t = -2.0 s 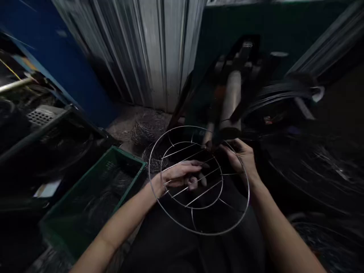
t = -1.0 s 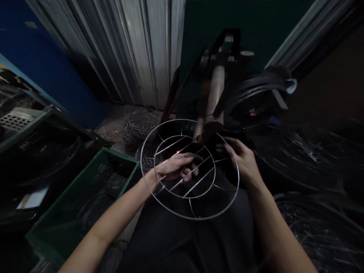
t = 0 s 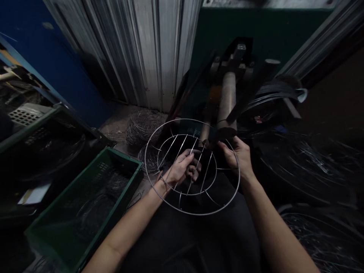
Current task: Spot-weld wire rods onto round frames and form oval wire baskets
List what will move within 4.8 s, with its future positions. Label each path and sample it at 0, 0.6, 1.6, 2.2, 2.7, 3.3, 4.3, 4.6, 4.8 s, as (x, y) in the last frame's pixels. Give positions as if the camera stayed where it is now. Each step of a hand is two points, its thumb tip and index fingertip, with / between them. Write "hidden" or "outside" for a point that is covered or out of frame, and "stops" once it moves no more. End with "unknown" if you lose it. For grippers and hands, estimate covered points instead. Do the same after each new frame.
left hand: (196, 153)/(200, 153) (190, 149)/(192, 148) (196, 149)/(195, 150) (191, 148)/(189, 150) (191, 145)/(189, 148) (187, 149)/(186, 152) (191, 146)/(188, 148) (185, 153)/(183, 155) (181, 150)/(181, 152)
right hand: (216, 140)/(217, 139) (221, 149)/(221, 145) (231, 176)/(229, 170) (218, 146)/(221, 147) (216, 142)/(219, 143) (226, 159)/(225, 156) (227, 170)/(227, 159) (225, 160)/(226, 156) (221, 152)/(223, 153)

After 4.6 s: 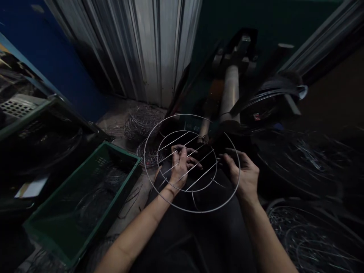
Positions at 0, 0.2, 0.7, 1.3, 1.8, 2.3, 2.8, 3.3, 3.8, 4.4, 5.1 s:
round wire basket frame: (191, 162) (189, 159) (186, 153) (186, 151) (189, 154) (188, 150) (189, 153) (187, 148) (185, 146) (189, 146) (188, 143)
left hand: (185, 148)/(183, 150) (182, 145)/(181, 147) (179, 140)/(179, 142) (178, 135)/(190, 137) (179, 141)/(183, 134) (177, 139)/(181, 133) (182, 141)/(189, 142) (176, 135)/(182, 137) (176, 135)/(180, 137) (178, 138)/(181, 142) (176, 136)/(179, 140)
right hand: (225, 155)/(226, 152) (221, 147)/(223, 149) (216, 139)/(218, 141) (222, 172)/(221, 167) (220, 146)/(225, 147) (218, 139)/(222, 141) (224, 170)/(226, 160) (219, 145)/(220, 146) (219, 141)/(219, 142) (222, 156)/(223, 156) (221, 150)/(230, 151)

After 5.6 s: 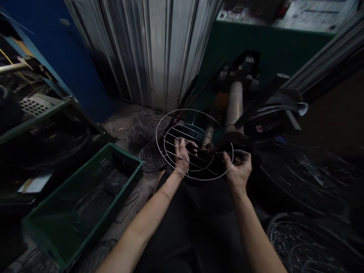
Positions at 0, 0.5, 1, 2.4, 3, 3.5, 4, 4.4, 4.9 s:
round wire basket frame: (193, 146) (195, 150) (201, 185) (204, 203) (204, 203) (204, 203) (204, 203) (210, 206) (212, 188)
thin wire ring: hidden hidden hidden hidden hidden hidden (233, 242) (213, 221) (218, 191)
left hand: (183, 138)/(186, 142) (182, 140)/(185, 145) (193, 169)/(193, 176) (246, 263)/(245, 259) (361, 128)/outside (321, 131)/(307, 125) (227, 216)/(229, 205) (202, 188)/(206, 181) (213, 184)/(206, 183)
right hand: (224, 153)/(233, 153) (231, 162)/(238, 160) (315, 270)/(312, 253) (284, 108)/(278, 108) (307, 145)/(298, 141) unknown

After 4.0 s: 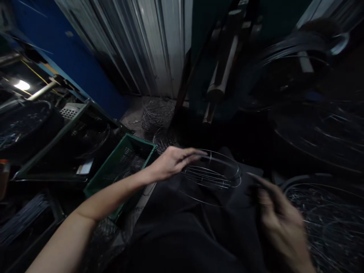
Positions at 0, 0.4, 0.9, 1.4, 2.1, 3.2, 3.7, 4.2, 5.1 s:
round wire basket frame: (212, 171) (216, 171) (215, 154) (209, 166) (204, 140) (206, 139) (206, 138) (208, 137) (209, 140)
thin wire ring: (209, 177) (207, 175) (206, 148) (204, 156) (199, 129) (201, 126) (201, 125) (202, 124) (207, 129)
left hand: (203, 159)/(210, 154) (197, 151)/(201, 145) (199, 141)/(196, 143) (197, 148)/(194, 153) (197, 126)/(196, 132) (199, 121)/(200, 126) (199, 120)/(201, 125) (200, 118)/(203, 121) (196, 121)/(196, 127)
right hand: (255, 187)/(247, 173) (240, 171)/(234, 162) (234, 157)/(229, 150) (226, 162)/(225, 158) (219, 131)/(217, 129) (223, 127)/(215, 124) (223, 126)/(215, 124) (224, 123)/(216, 121) (233, 133)/(231, 133)

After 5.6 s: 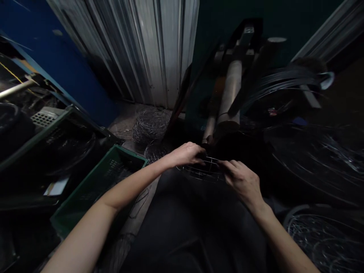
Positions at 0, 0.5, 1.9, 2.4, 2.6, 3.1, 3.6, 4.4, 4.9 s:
round wire basket frame: (202, 167) (200, 157) (202, 156) (199, 157) (205, 158) (203, 156) stops
thin wire ring: (202, 162) (200, 151) (203, 150) (200, 151) (206, 152) (204, 152) stops
left hand: (206, 164)/(206, 158) (205, 150)/(206, 145) (206, 148)/(206, 142) (206, 147)/(205, 142) (205, 146)/(203, 141) (204, 150)/(205, 143) (205, 148)/(205, 143) (195, 147)/(194, 143) (206, 152)/(204, 146)
right hand: (223, 167)/(218, 163) (220, 150)/(220, 151) (220, 151)/(218, 151) (223, 148)/(222, 146) (240, 154)/(238, 153) (220, 153)/(218, 153) (219, 148)/(219, 147) (234, 153)/(232, 154) (223, 152)/(218, 151)

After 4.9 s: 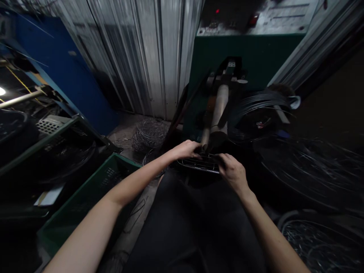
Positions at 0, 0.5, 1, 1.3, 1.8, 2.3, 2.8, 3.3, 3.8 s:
right hand: (218, 159)/(214, 158) (215, 155)/(214, 155) (218, 154)/(216, 154) (234, 164)/(232, 164) (221, 161)/(216, 161) (215, 157)/(214, 158) (212, 153)/(212, 154) (237, 167)/(234, 166) (233, 168)/(232, 168)

